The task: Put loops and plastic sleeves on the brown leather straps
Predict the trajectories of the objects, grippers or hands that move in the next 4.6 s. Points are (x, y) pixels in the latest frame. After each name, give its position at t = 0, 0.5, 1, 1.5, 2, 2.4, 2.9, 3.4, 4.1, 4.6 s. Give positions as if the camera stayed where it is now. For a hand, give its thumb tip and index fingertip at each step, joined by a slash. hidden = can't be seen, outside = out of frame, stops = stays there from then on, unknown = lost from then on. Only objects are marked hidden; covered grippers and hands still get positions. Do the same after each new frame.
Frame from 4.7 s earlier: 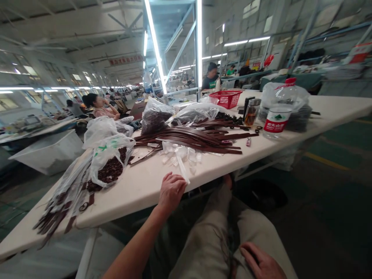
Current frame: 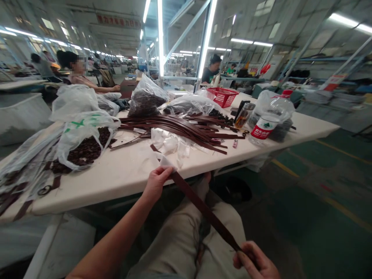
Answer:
clear plastic sleeve: (162, 160) (176, 187) (162, 184) (163, 183) (167, 187) (174, 193) (174, 197) (179, 197) (181, 195) (181, 210)
brown leather strap: (205, 210) (207, 247) (214, 242) (211, 258) (200, 246) (198, 239) (196, 237) (196, 247) stops
left hand: (172, 168)/(172, 169) (194, 221)/(195, 221) (171, 192)/(174, 193) (174, 194)/(176, 196) (177, 201)/(182, 201) (181, 207)/(186, 206) (183, 206)/(185, 205) (183, 200)/(184, 198) (188, 222)/(192, 221) (186, 220)/(191, 217)

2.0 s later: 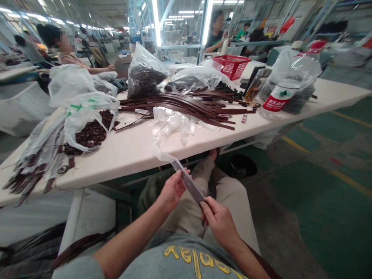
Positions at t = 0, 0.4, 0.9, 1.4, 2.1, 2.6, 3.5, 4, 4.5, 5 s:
clear plastic sleeve: (174, 163) (182, 168) (182, 171) (186, 171) (188, 170) (189, 182) (201, 201) (204, 206) (204, 212) (213, 216)
brown leather strap: (208, 211) (206, 206) (204, 203) (204, 211) (203, 211) (203, 210) (206, 212) (213, 217) (207, 216) (220, 224)
left hand: (185, 175)/(190, 175) (189, 179)/(193, 179) (191, 178)/(193, 178) (190, 173)/(191, 172) (196, 191)/(200, 191) (194, 190)/(198, 188) (195, 190)/(196, 192) (185, 183)/(185, 186) (202, 206)/(200, 208) (182, 185)/(183, 185)
right hand: (200, 202)/(201, 212) (202, 204)/(202, 213) (202, 204)/(203, 213) (201, 214)/(201, 223) (198, 209)/(197, 218) (198, 211)/(198, 222) (202, 217)/(203, 222) (219, 229)/(222, 242) (206, 212)/(210, 225) (217, 214)/(223, 230)

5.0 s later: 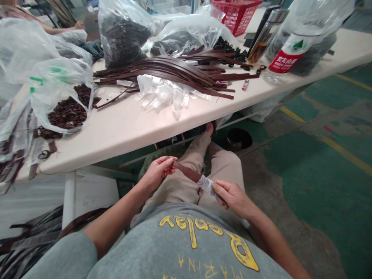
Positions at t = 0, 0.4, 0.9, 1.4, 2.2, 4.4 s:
clear plastic sleeve: (208, 186) (226, 193) (251, 203) (259, 207) hidden hidden
brown leather strap: (214, 193) (202, 183) (205, 184) (211, 194) (211, 196) hidden
left hand: (176, 160)/(178, 161) (188, 173)/(189, 173) (189, 175)/(188, 176) (186, 197)/(188, 194) (188, 190)/(187, 189) (81, 123)/(80, 123)
right hand: (212, 184)/(217, 198) (202, 184)/(203, 191) (207, 187)/(208, 190) (213, 200)/(208, 196) (217, 198)/(214, 200) (192, 139)/(189, 131)

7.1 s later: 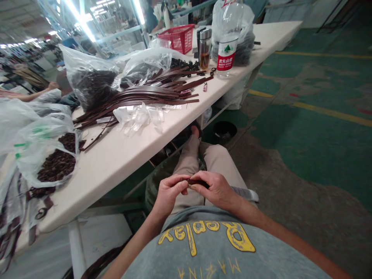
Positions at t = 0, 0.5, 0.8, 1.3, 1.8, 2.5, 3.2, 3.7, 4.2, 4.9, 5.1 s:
clear plastic sleeve: (244, 194) (255, 206) (248, 201) (253, 209) (250, 207) (212, 169) (203, 147) (191, 161) (215, 190) (208, 191) (201, 187)
brown leather strap: (203, 184) (195, 187) (191, 184) (194, 189) (198, 193) (192, 170) (201, 154) (195, 167) (208, 189) stops
left hand: (187, 182)/(189, 178) (181, 183)/(183, 179) (191, 188)/(192, 182) (185, 189)/(185, 181) (193, 194)/(191, 186) (179, 176)/(177, 170) (199, 175)/(201, 182) (210, 209)/(214, 186) (194, 178)/(196, 167) (201, 187)/(201, 181) (205, 191)/(207, 183)
right hand: (192, 186)/(190, 183) (193, 190)/(197, 191) (191, 188)/(194, 190) (196, 193)/(201, 197) (193, 197)/(197, 196) (207, 188)/(198, 191) (196, 157)/(184, 165) (201, 191)/(206, 209) (224, 204)/(232, 219) (222, 203)/(227, 210) (206, 191)/(212, 199)

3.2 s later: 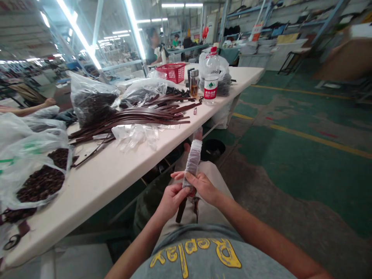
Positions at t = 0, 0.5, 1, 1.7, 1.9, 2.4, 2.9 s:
clear plastic sleeve: (192, 163) (182, 175) (205, 204) (198, 205) (192, 201) (208, 204) (224, 198)
brown leather strap: (191, 169) (185, 180) (198, 203) (198, 205) (197, 204) (207, 203) (194, 200)
left hand: (189, 189)/(192, 196) (199, 220)/(203, 198) (185, 192)/(187, 181) (191, 201)/(192, 196) (195, 204)/(197, 197) (168, 189)/(169, 184) (183, 194)/(179, 185)
right hand: (187, 172)/(176, 180) (191, 201)/(196, 220) (213, 218)/(222, 234) (211, 217)/(217, 225) (196, 205)/(202, 214) (211, 203)/(221, 215) (181, 202)/(182, 200)

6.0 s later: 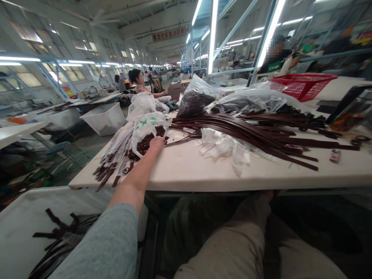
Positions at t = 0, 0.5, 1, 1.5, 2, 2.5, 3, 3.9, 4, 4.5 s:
small brown leather loop: hidden hidden (190, 158) (245, 238) (265, 276) (264, 277) outside outside outside outside
left hand: (166, 143)/(164, 141) (170, 141)/(168, 141) (188, 159)/(189, 156) (243, 242)/(243, 232) (267, 277)/(262, 264) (267, 276)/(262, 267) outside/(265, 272) outside outside outside

